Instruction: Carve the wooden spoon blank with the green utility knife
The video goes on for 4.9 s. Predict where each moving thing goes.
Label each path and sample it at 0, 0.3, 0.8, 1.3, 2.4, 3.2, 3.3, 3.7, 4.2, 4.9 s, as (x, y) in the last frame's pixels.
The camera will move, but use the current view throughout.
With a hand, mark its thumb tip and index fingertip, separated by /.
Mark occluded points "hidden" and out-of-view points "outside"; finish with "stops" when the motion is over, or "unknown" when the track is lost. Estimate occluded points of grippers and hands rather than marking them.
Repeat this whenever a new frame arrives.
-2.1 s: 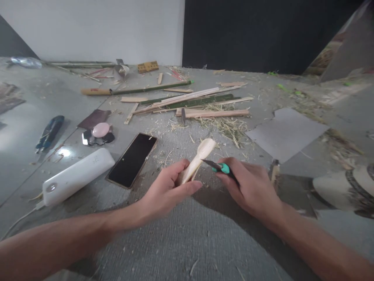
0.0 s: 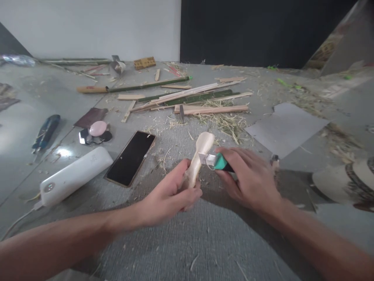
green and black utility knife: (221, 162) (215, 173) (219, 166) (208, 177) (222, 163) (207, 182) (212, 178) (218, 167) (211, 179) (218, 163)
left hand: (204, 190)/(195, 185) (201, 184)/(192, 179) (203, 189)/(193, 184) (200, 183)/(192, 178) (206, 194)/(197, 186) (199, 197)/(193, 181) (201, 199)/(195, 181) (204, 197)/(193, 182) (206, 197)/(199, 182) (198, 185)/(191, 180)
right hand: (216, 168)/(214, 155) (212, 180)/(211, 171) (215, 171)/(217, 162) (209, 181)/(209, 173) (217, 169)/(220, 158) (207, 188)/(204, 178) (208, 185)/(206, 176) (215, 172)/(215, 163) (211, 186)/(209, 176) (214, 169)/(217, 158)

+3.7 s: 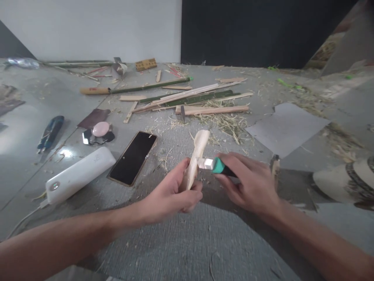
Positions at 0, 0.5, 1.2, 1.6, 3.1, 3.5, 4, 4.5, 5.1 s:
green and black utility knife: (219, 166) (212, 179) (219, 163) (215, 169) (221, 166) (224, 164) (232, 159) (230, 166) (229, 164)
left hand: (206, 195)/(194, 181) (208, 195)/(201, 181) (200, 185)/(193, 179) (202, 187)/(195, 177) (201, 200)/(191, 184) (204, 200)/(194, 183) (191, 169)/(193, 179) stops
right hand: (216, 171)/(216, 162) (212, 185)/(210, 175) (215, 168)/(218, 158) (212, 174)/(212, 165) (217, 173)/(217, 159) (220, 169)/(219, 157) (234, 162)/(224, 155) (229, 170)/(222, 163) (227, 168)/(223, 162)

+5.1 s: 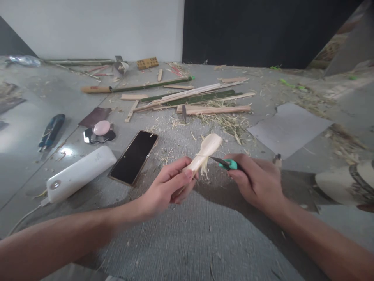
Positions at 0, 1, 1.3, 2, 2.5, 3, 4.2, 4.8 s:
wooden spoon blank: (199, 158) (204, 166) (203, 166) (194, 158) (190, 155) (194, 158) stops
green and black utility knife: (231, 165) (232, 170) (231, 173) (227, 171) (217, 171) (218, 168) (226, 166) (227, 165)
left hand: (194, 170)/(196, 181) (199, 178)/(194, 188) (198, 178)/(188, 189) (190, 167)/(185, 182) (184, 164)/(189, 177) (194, 169)/(189, 183) (194, 171)/(184, 186) (192, 172)/(186, 188)
right hand: (229, 169)/(225, 162) (224, 173)/(223, 172) (223, 172)/(222, 170) (221, 171)/(218, 165) (216, 178)/(214, 169) (216, 173)/(217, 164) (229, 169)/(220, 163) (228, 168)/(221, 163)

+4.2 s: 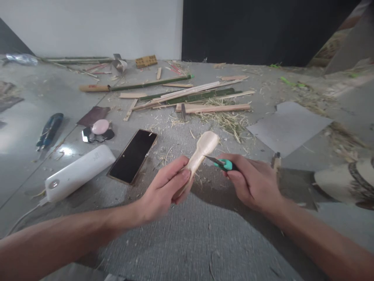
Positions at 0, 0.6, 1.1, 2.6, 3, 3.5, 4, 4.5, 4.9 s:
wooden spoon blank: (196, 158) (195, 158) (192, 154) (194, 154) (195, 153) (195, 153) (196, 154) (195, 152) (191, 150)
green and black utility knife: (226, 165) (226, 164) (220, 163) (221, 159) (223, 159) (230, 161) (225, 164) (224, 164) (210, 170)
left hand: (192, 170)/(183, 185) (191, 171)/(185, 186) (188, 167)/(181, 182) (189, 169)/(194, 168) (189, 169)/(194, 170) (188, 168)/(194, 169) (188, 172)/(194, 171) (186, 171)/(192, 169) (186, 166)/(189, 163)
right hand: (228, 167)/(219, 162) (227, 167)/(220, 162) (216, 170)/(217, 160) (217, 167)/(218, 153) (220, 166)/(219, 153) (230, 165)/(222, 160) (227, 168)/(219, 161) (220, 169)/(216, 164) (210, 175)/(212, 166)

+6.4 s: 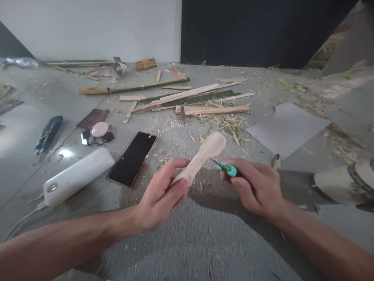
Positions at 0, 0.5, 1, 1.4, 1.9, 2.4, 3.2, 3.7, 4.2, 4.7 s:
wooden spoon blank: (199, 160) (199, 161) (191, 153) (190, 153) (189, 153) (188, 153) (196, 157) (193, 155) (195, 159) (191, 155)
green and black utility knife: (229, 170) (220, 182) (220, 182) (217, 184) (220, 177) (209, 178) (209, 176) (209, 173) (221, 166) (227, 165)
left hand: (188, 179)/(192, 172) (188, 176)/(196, 173) (185, 171)/(190, 168) (186, 177)/(190, 166) (185, 163)/(188, 168) (187, 165)/(188, 172) (203, 180)/(185, 180) (201, 175)/(180, 179) (192, 168)/(187, 179) (188, 163)/(181, 177)
right hand: (232, 174)/(220, 167) (223, 178)/(222, 195) (224, 178)/(212, 194) (220, 182)/(213, 197) (224, 168)/(211, 186) (210, 186)/(209, 177) (209, 183)/(209, 173) (209, 178)/(212, 167) (220, 173)/(215, 159) (230, 170)/(219, 160)

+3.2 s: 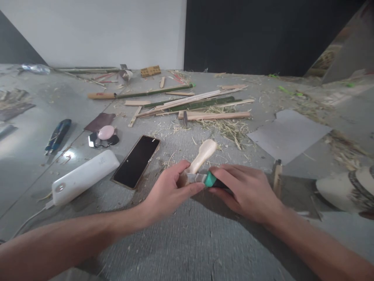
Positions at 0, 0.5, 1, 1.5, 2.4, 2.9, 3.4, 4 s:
green and black utility knife: (211, 180) (211, 177) (223, 170) (228, 169) (227, 172) (222, 175) (232, 172) (230, 170)
left hand: (205, 184)/(188, 183) (203, 178)/(183, 182) (194, 171)/(190, 182) (191, 167)/(184, 180) (190, 171)/(181, 189) (190, 172)/(184, 189) (191, 170)/(186, 186) (191, 172)/(188, 188)
right hand: (211, 186)/(211, 177) (211, 182)/(214, 171) (222, 177)/(217, 163) (232, 174)/(220, 164) (227, 179)/(219, 167) (221, 181)/(216, 169) (234, 177)/(221, 165) (234, 172)/(221, 164)

